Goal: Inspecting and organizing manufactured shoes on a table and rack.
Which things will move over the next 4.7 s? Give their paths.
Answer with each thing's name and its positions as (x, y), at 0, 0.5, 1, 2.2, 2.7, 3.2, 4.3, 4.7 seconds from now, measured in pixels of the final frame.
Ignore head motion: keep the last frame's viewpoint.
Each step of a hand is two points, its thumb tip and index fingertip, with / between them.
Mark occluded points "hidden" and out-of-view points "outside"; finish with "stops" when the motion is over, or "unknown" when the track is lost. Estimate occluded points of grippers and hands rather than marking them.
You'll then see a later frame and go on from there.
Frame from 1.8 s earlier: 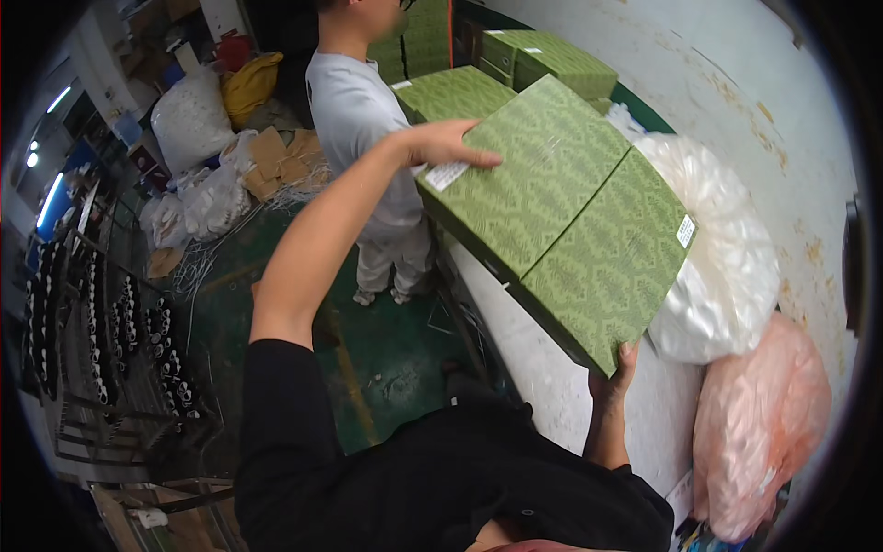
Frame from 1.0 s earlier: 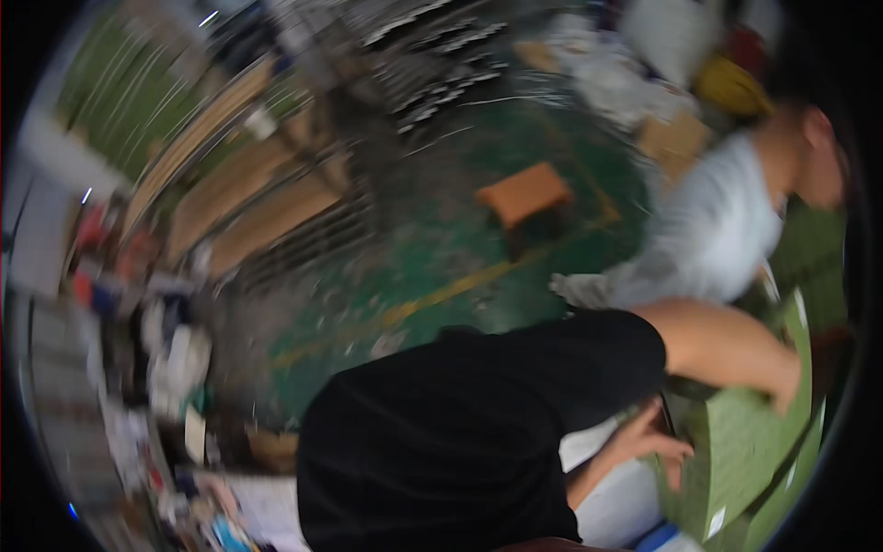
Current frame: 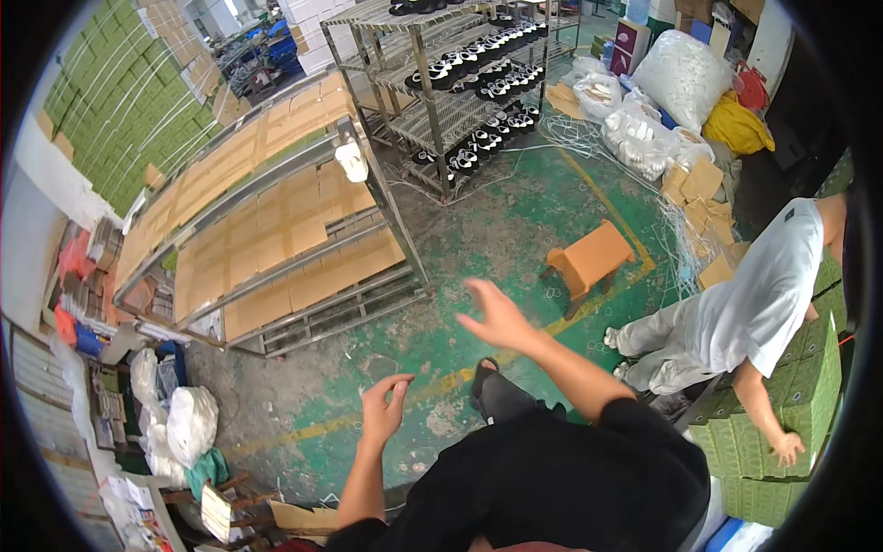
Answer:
metal cart with cardboard-lined shelves: (269, 228) (291, 172) (338, 161) (516, 79) (567, 67) (597, 76) (598, 85) (605, 80)
wire mesh shoe rack: (448, 90) (448, 90) (448, 90) (448, 90) (439, 44) (449, 47) (397, 100) (397, 100)
left hand: (405, 382)/(409, 377) (298, 311)/(299, 311) (202, 256)/(183, 242) (450, 81)/(450, 85) (393, 29)/(396, 34) (416, 35)/(417, 37) (496, 79)/(489, 70) (529, 57)/(521, 46)
right hand: (462, 318)/(469, 280) (351, 165)/(381, 143) (453, 172)/(468, 149) (595, 72)/(602, 84) (626, 107)/(633, 107) (661, 107)/(659, 111) (663, 97)/(665, 97) (662, 95)/(666, 97)

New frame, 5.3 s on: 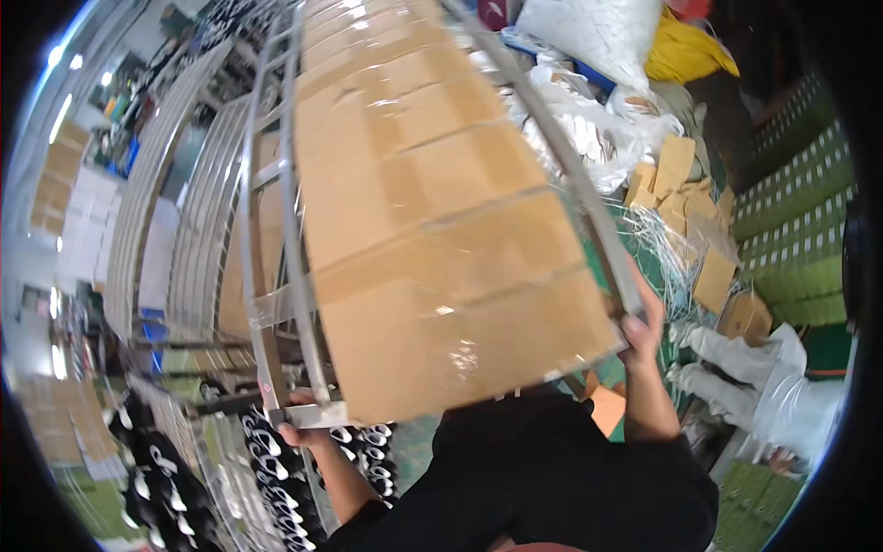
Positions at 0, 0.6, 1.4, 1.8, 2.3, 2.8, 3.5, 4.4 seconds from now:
metal cart with cardboard-lined shelves: (421, 228) (348, 114) (279, 114) (314, 130) stops
wire mesh shoe rack: (235, 476) (235, 476) (235, 476) (235, 476) (235, 476) (325, 520) outside outside
left hand: (283, 422)/(269, 378) (230, 226)/(242, 223) (452, 364)/(462, 366) (546, 382)/(549, 376) (583, 461)/(583, 454) outside outside outside
right hand: (635, 321)/(625, 258) (456, 96)/(454, 77) (257, 114)/(278, 91) (327, 237)/(315, 219) (329, 382)/(311, 368) (264, 371)/(266, 359) (383, 442)/(391, 418) outside

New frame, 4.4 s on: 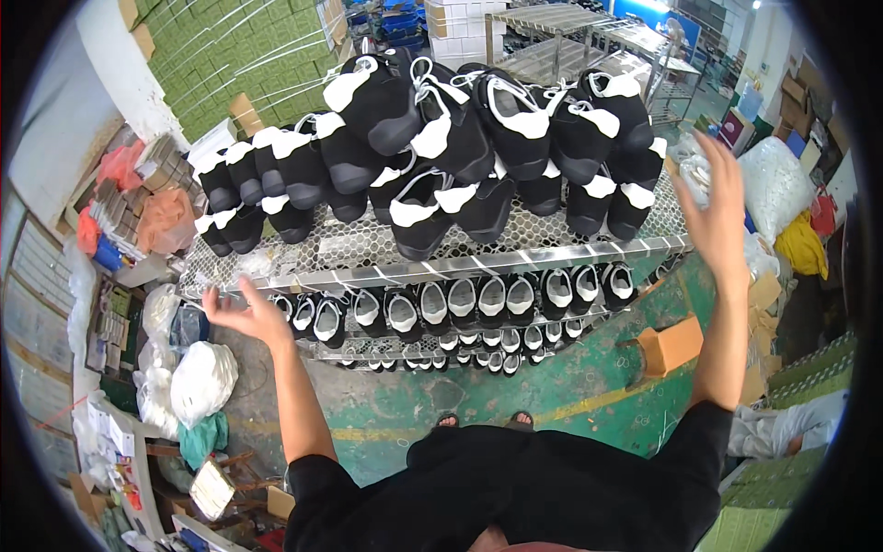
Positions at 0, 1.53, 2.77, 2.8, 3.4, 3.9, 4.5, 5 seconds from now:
left hand: (242, 275)/(213, 283) (324, 46)/(335, 41) outside outside outside outside outside outside
right hand: (687, 176)/(702, 132) (594, 122)/(599, 125) outside outside outside outside outside outside

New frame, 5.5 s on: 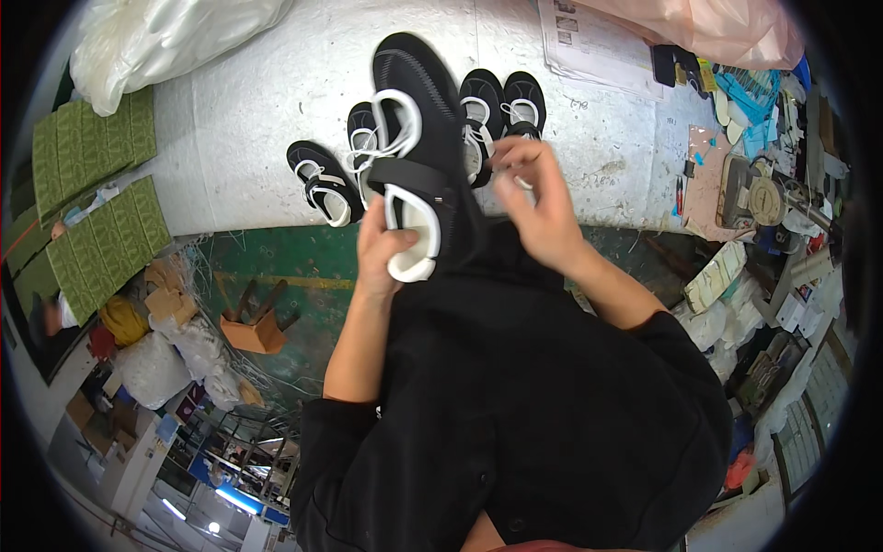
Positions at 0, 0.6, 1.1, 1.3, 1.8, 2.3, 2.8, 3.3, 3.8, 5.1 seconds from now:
black shoe with white trim: (418, 159) (251, 179) (264, 169) stops
black shoe with white trim: (521, 113) (547, 135) (559, 135) (577, 152) (589, 168) stops
black shoe with white trim: (479, 124) (479, 124) (479, 124) (479, 124) (479, 124) (495, 151) (490, 180) (430, 197) (529, 166) (624, 181)
black shoe with white trim: (364, 145) (364, 145) (364, 145) (364, 145) (364, 145) (364, 145) (364, 145) (364, 145) (364, 145) (499, 194)
left hand: (409, 237)/(410, 181) (254, 204)/(250, 191) (263, 192)/(265, 191) (258, 208)/(252, 210) (369, 186)/(365, 175) (426, 168)/(404, 153) (435, 163)/(422, 126) (351, 159)/(407, 129) (419, 155)/(417, 139) (452, 253)/(456, 232)
right hand: (493, 186)/(508, 161) (563, 173)/(574, 169) (583, 199)/(575, 158) (584, 196)/(589, 167) (537, 165)/(559, 148) (526, 186)/(515, 165) (525, 226)/(500, 182) (472, 266)/(496, 173) (572, 200)/(583, 152) (553, 122)/(502, 112)

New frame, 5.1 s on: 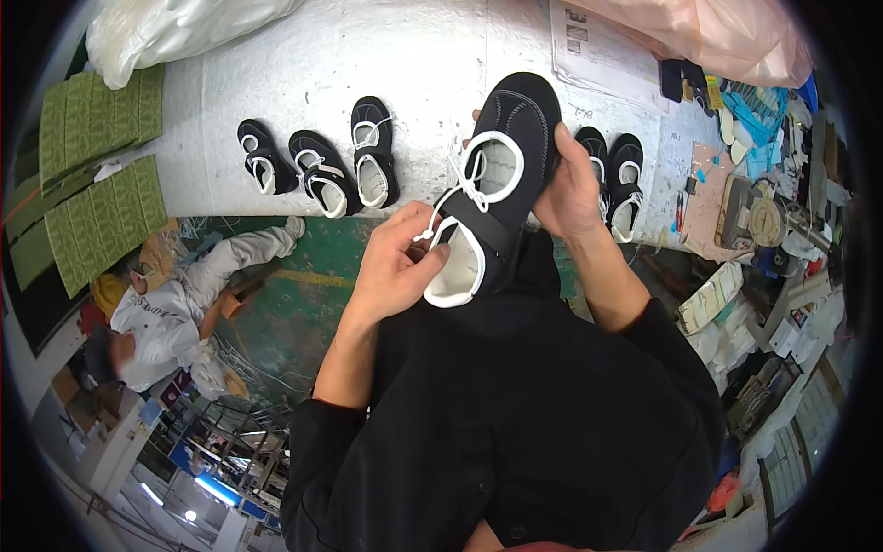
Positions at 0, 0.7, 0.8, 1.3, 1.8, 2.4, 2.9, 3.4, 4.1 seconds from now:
black shoe with white trim: (494, 190) (490, 204) (484, 206) (344, 173) (267, 101) stops
black shoe with white trim: (373, 152) (373, 152) (373, 152) (373, 152) (388, 150) (337, 121) (321, 138) (353, 116) (323, 76)
left hand: (443, 249)/(449, 228) (441, 266)/(384, 177) (444, 275)/(397, 188) (316, 219)/(304, 184) (264, 114)/(272, 120) (296, 159)/(301, 126) (267, 162)/(287, 132) (324, 182)/(307, 133) (327, 192)/(311, 185)
right hand: (554, 123)/(504, 109) (618, 128)/(540, 95) (620, 132)/(548, 93) (444, 125)/(433, 113) (402, 174)/(420, 150) (383, 155)/(366, 146) (347, 183)/(325, 149) (378, 149)/(367, 121) (409, 165)/(417, 137)

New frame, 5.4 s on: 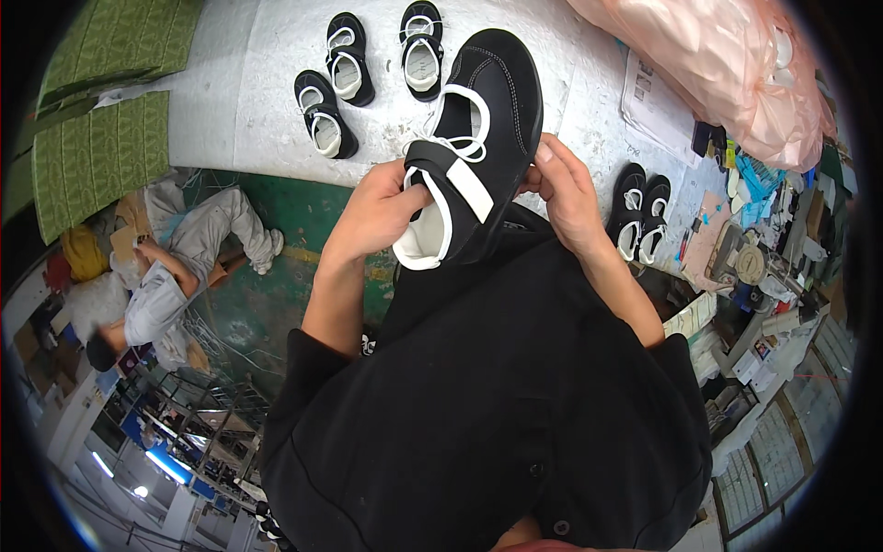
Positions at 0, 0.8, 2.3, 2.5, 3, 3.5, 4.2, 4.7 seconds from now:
wire mesh shoe rack: (248, 476) (248, 476) (248, 476) (248, 476) (248, 476) (248, 476) (366, 497) (374, 477)
black shoe with white trim: (469, 155) (625, 191) hidden hidden hidden hidden (599, 198) (599, 198)
black shoe with white trim: hidden hidden outside outside (362, 548) (343, 523) (407, 428) (531, 312)
left hand: (431, 192)/(449, 182) (418, 241)/(408, 230) outside (405, 542)/outside (398, 544)/outside (382, 517)/(375, 536) (400, 531)/(383, 524) (410, 542)/(383, 532)
right hand: (538, 148)/(509, 140) (622, 204)/(628, 194) (369, 545)/(360, 543) outside/(339, 549) (323, 545)/(319, 536) (327, 523)/(300, 504) (406, 433)/(377, 409) (543, 298)/(508, 291)

